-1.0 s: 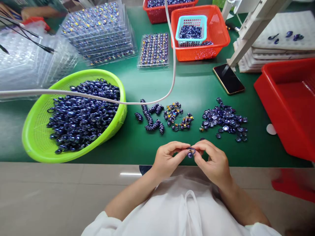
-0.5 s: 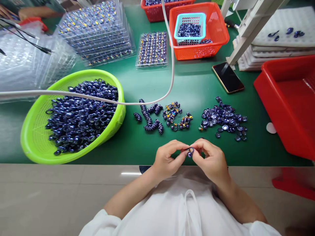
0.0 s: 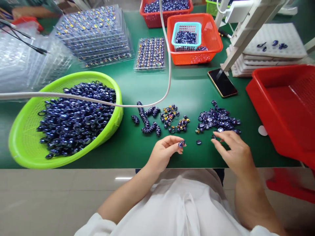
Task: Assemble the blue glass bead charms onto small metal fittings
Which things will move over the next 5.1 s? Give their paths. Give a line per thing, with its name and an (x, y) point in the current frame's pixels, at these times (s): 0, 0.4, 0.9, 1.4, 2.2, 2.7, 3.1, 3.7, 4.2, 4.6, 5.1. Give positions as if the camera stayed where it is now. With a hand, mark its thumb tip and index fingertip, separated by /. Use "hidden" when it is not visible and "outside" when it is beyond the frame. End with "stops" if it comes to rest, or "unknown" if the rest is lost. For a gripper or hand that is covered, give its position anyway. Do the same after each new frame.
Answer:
blue bead charm on metal ring: (182, 145) (179, 141) (178, 140) (178, 139) (176, 142) (183, 148) (184, 148) (186, 151) (185, 156) (185, 152) (184, 153)
round blue bead cap: (214, 137) (209, 138) (197, 142) (183, 147) (187, 145) (185, 146) (184, 144) hidden hidden hidden hidden
left hand: (185, 144)/(184, 141) (182, 141)/(182, 139) (180, 140)/(179, 137) (180, 140)/(178, 136) (179, 142)/(177, 138) (183, 147)/(183, 142) (182, 149)/(184, 143) (184, 152)/(188, 145) (182, 154)/(188, 151) (182, 152)/(188, 147) (185, 150)/(185, 149)
right hand: (213, 141)/(212, 134) (209, 140)/(207, 136) (187, 148)/(181, 138) (186, 150)/(181, 139) (190, 148)/(187, 145) (187, 149)/(187, 146) (188, 149)/(186, 145) (187, 149)/(185, 143) (186, 153)/(185, 149) (187, 149)/(185, 146) (188, 151)/(186, 146)

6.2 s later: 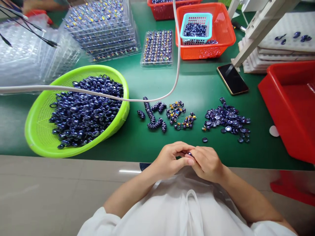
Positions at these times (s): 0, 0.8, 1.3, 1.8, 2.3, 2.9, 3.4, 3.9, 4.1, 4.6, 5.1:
blue and gold bead charm on metal ring: hidden hidden hidden (196, 137) (193, 140) (191, 156) (190, 153) (191, 151) (190, 152) (189, 149) (188, 151)
round blue bead cap: hidden hidden hidden hidden hidden hidden hidden (166, 132) (166, 132) (184, 137) (187, 139)
bunch of blue and gold ring fittings: (188, 121) (187, 124) (183, 142) (185, 139) (189, 135) stops
right hand: (190, 158)/(187, 159) (197, 124)/(190, 115) (191, 139)/(184, 139) (203, 141)/(201, 138) (197, 145)/(197, 141) (194, 157)/(188, 152) (196, 154)/(193, 155) (196, 152)/(195, 154) (194, 152)/(193, 154) (193, 150)/(190, 150) (192, 152)/(188, 152)

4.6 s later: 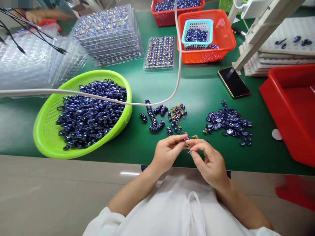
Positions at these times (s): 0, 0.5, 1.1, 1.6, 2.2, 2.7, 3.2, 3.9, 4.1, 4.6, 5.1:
round blue bead cap: (185, 140) (188, 141) (192, 148) (191, 149) hidden hidden hidden hidden hidden hidden hidden
left hand: (187, 143)/(188, 138) (190, 145)/(189, 138) (192, 153)/(197, 146) (191, 153)/(195, 148) (190, 146)/(191, 143) (190, 149)/(190, 148) (192, 150)/(195, 143) (192, 148)/(194, 148) (192, 147)/(193, 146) (194, 145)/(194, 144) (194, 148)/(194, 147)
right hand: (193, 153)/(191, 153) (193, 155)/(189, 155) (194, 149)/(195, 151) (192, 149)/(195, 152) (195, 147)/(194, 146) (195, 154)/(192, 152) (195, 149)/(195, 150) (195, 151)/(194, 149) (198, 156)/(191, 151) (197, 154)/(193, 153) (199, 155)/(197, 152)

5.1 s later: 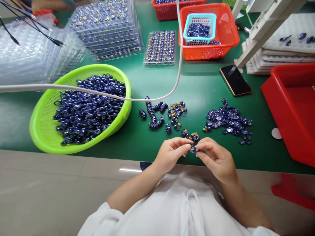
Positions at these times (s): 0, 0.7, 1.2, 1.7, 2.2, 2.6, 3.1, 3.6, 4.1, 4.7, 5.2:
blue and gold bead charm on metal ring: (193, 149) (193, 151) (192, 151) (192, 151) (192, 152) (192, 152) (192, 151) (194, 151) (197, 148) (192, 141) (188, 143)
round blue bead cap: hidden hidden hidden hidden hidden hidden hidden hidden (225, 132) (199, 145) (195, 144)
left hand: (194, 146)/(194, 144) (192, 149)/(194, 145) (191, 149)/(195, 145) (191, 149)/(196, 145) (190, 151)/(197, 147) (190, 150)/(196, 147) (189, 150)/(196, 147) (191, 152)/(198, 148) (193, 147)/(198, 143) (194, 141)/(194, 137) (191, 142)/(191, 137)
right hand: (198, 152)/(196, 150) (199, 153)/(196, 151) (198, 152)/(196, 150) (199, 151)/(195, 149) (198, 151)/(194, 149) (196, 150)/(194, 149) (195, 148)/(192, 148) (196, 149)/(195, 149) (225, 134)/(225, 130) (200, 147)/(201, 144) (197, 147)/(197, 144)

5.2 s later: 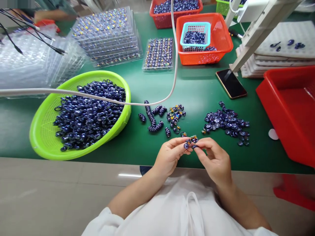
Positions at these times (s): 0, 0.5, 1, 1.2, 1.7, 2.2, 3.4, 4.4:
blue and gold bead charm on metal ring: (187, 146) (190, 147) (194, 148) (195, 147) (193, 154) (195, 150) (192, 158) hidden
left hand: (190, 145)/(189, 139) (192, 146)/(192, 139) (190, 149)/(196, 140) (191, 151)/(198, 141) (190, 152)/(198, 148) (191, 151)/(197, 141) (200, 166)/(201, 154) (108, 118)/(76, 100)
right hand: (196, 149)/(196, 146) (195, 146)/(194, 144) (196, 146)/(194, 144) (196, 146)/(195, 144) (194, 151)/(191, 145) (196, 148)/(194, 144) (193, 163)/(189, 160) (213, 138)/(209, 132)

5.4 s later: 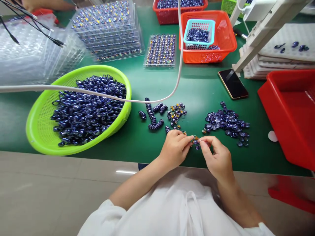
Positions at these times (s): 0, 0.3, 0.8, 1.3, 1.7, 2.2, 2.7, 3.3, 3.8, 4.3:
blue and gold bead charm on metal ring: (197, 144) (199, 140) (193, 142) (192, 144) (190, 148) (186, 148) (197, 150) (193, 156) stops
left hand: (191, 142)/(195, 139) (195, 147)/(193, 136) (193, 145)/(190, 142) (192, 145)/(192, 140) (190, 143)/(185, 146) (187, 138)/(181, 142) (190, 147)/(194, 139) (197, 155)/(196, 155) (195, 156)/(195, 151) (170, 135)/(169, 129)
right hand: (202, 142)/(200, 143) (203, 140)/(203, 138) (197, 144)/(196, 143) (195, 145)/(194, 148) (192, 148)/(191, 151) (191, 153)/(188, 154) (202, 153)/(202, 155) (194, 160)/(191, 151) (197, 154)/(195, 152) (199, 154)/(198, 158)

